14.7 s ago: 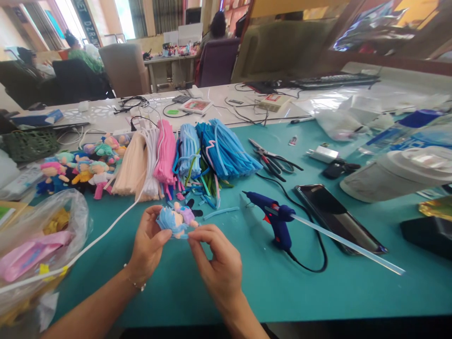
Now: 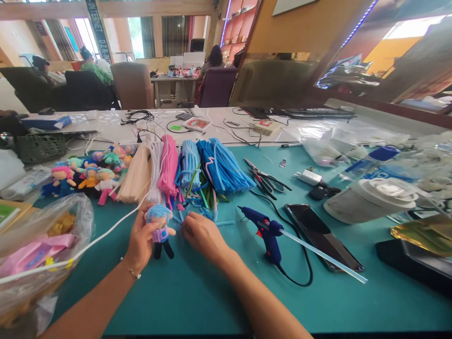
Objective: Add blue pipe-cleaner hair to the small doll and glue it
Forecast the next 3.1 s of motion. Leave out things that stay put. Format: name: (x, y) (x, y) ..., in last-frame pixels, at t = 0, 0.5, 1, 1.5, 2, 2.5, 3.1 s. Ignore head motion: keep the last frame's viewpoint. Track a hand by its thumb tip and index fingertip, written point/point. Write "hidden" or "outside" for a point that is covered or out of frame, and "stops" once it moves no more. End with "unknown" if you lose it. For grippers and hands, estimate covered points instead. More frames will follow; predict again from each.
small doll with blue hair and purple top: (160, 229) (171, 235) (178, 237) (180, 243) stops
short light blue pipe-cleaner strip: (181, 231) (190, 216) (189, 224) (184, 229) (185, 231) stops
left hand: (161, 220)/(155, 207) (173, 225)/(165, 212) (178, 244)/(172, 225) (183, 251)/(180, 230) (182, 254)/(180, 232) (181, 255)/(186, 239) (178, 256)/(182, 241)
right hand: (187, 227)/(183, 232) (197, 212)/(191, 209) (194, 225)/(193, 227) (192, 234)/(189, 238) (189, 236)/(190, 243) (197, 237)/(188, 244) (195, 240)/(190, 242)

